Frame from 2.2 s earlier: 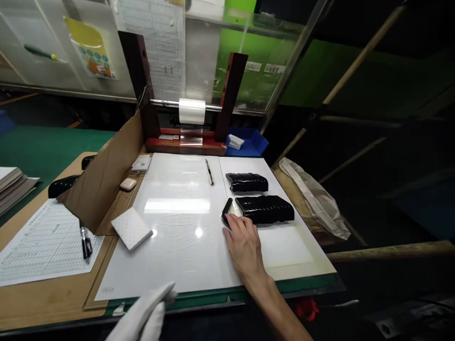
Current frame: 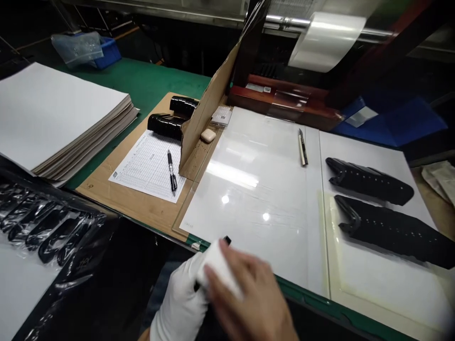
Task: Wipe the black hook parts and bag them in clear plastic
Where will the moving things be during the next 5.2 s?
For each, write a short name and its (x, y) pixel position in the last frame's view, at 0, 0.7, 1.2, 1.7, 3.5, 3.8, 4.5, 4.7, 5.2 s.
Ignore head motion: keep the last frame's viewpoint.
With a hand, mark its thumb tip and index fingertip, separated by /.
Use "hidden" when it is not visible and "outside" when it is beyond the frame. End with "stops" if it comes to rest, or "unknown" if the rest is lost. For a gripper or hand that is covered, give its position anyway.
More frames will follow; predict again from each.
black hook part: (213, 254) (200, 274) (210, 261) (207, 269) hidden hidden (222, 275) (222, 276) (236, 265)
white wiping sponge: (219, 268) (222, 257) (239, 234) (217, 244) hidden (244, 249) (243, 255) (243, 254) (289, 283)
left hand: (215, 271)/(217, 248) (210, 268)/(214, 246) (211, 267)/(215, 243) (192, 241)/(215, 237) unknown
right hand: (219, 280)/(213, 259) (228, 266)/(216, 251) (235, 256)/(223, 238) (227, 260)/(211, 243) unknown

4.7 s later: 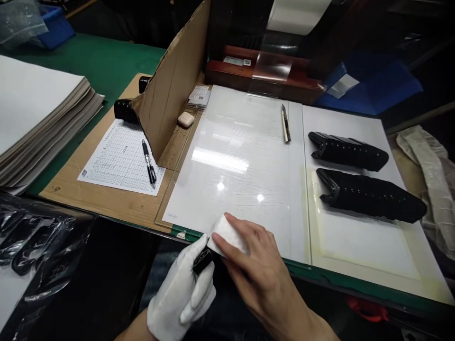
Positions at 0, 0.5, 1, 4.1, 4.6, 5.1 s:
black hook part: (203, 260) (216, 248) (194, 258) (265, 215) hidden hidden
white wiping sponge: (227, 236) (259, 255) (216, 237) (195, 154) stops
clear plastic film strip: (272, 69) (272, 69) (272, 69) (272, 69) (279, 56) (264, 87)
roll of clear plastic: (297, 13) (297, 13) (297, 13) (297, 13) (297, 13) outside
left hand: (214, 239)/(217, 265) (220, 257)/(229, 265) (219, 251)/(225, 243) (306, 210)/(284, 194) unknown
right hand: (238, 245)/(221, 224) (275, 243)/(250, 217) (222, 270)/(200, 255) unknown

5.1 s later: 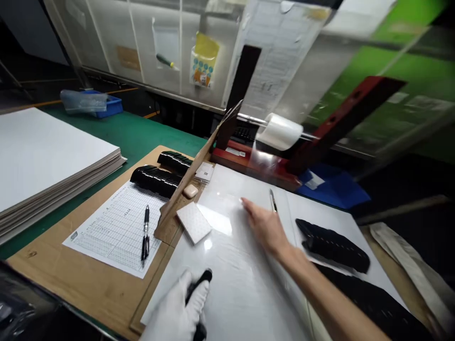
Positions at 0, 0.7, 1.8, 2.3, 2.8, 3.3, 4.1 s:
black hook part: hidden (258, 293) (252, 265) (249, 270) stops
black hook part: hidden hidden hidden (355, 330) outside outside outside
white wiping sponge: (193, 223) (193, 223) (193, 223) (193, 223) (193, 223) (214, 261) outside
clear plastic film strip: (259, 180) (283, 271) (260, 233) (258, 221) stops
right hand: (249, 209)/(240, 201) outside (312, 322)/(301, 307) outside outside (210, 277)/(211, 248) outside

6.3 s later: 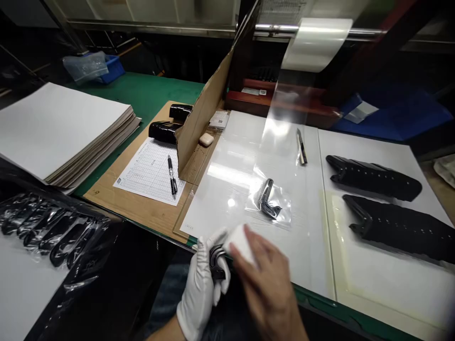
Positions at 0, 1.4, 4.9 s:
black hook part: (218, 263) (228, 258) (204, 257)
white wiping sponge: (240, 245) (263, 275) (222, 199)
left hand: (206, 238)/(218, 231) (218, 232)/(225, 235) (214, 254)/(215, 232)
right hand: (245, 267)/(229, 247) (257, 271)/(243, 246) (216, 203)/(216, 190)

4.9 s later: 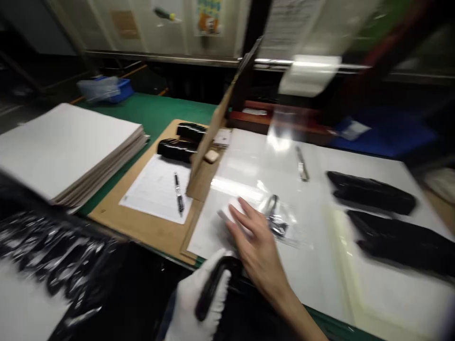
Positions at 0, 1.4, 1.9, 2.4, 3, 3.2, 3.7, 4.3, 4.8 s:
black hook part: (215, 281) hidden outside (327, 229) (280, 197) (278, 212) stops
white wiping sponge: (229, 216) (223, 196) stops
clear plastic film strip: (282, 170) (282, 170) (282, 170) (282, 170) (277, 178) (279, 175) (281, 196) (277, 197) (268, 199)
slim utility knife: (302, 163) (302, 163) (302, 163) (302, 163) (302, 163) (302, 163) (302, 163) (302, 153) (280, 158)

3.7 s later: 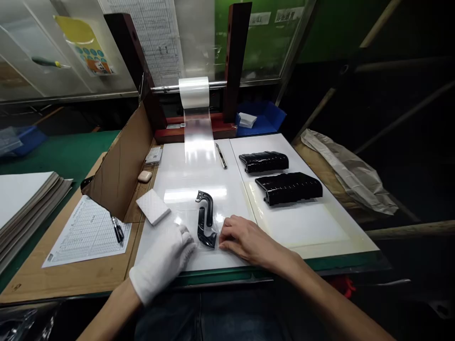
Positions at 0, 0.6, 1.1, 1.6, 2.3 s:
clear plastic film strip: (203, 189) (208, 191) (210, 195) (213, 205) (207, 203)
slim utility knife: (221, 155) (218, 150) (200, 159) (225, 154) (216, 161)
left hand: (193, 237)/(190, 246) (212, 211)/(215, 192) (196, 168)/(194, 148) (195, 163)/(194, 157) (197, 170)/(197, 166)
right hand: (221, 241)/(220, 244) (213, 153)/(217, 150) (202, 157)/(200, 157) (228, 156)/(221, 157) (213, 168)/(213, 169)

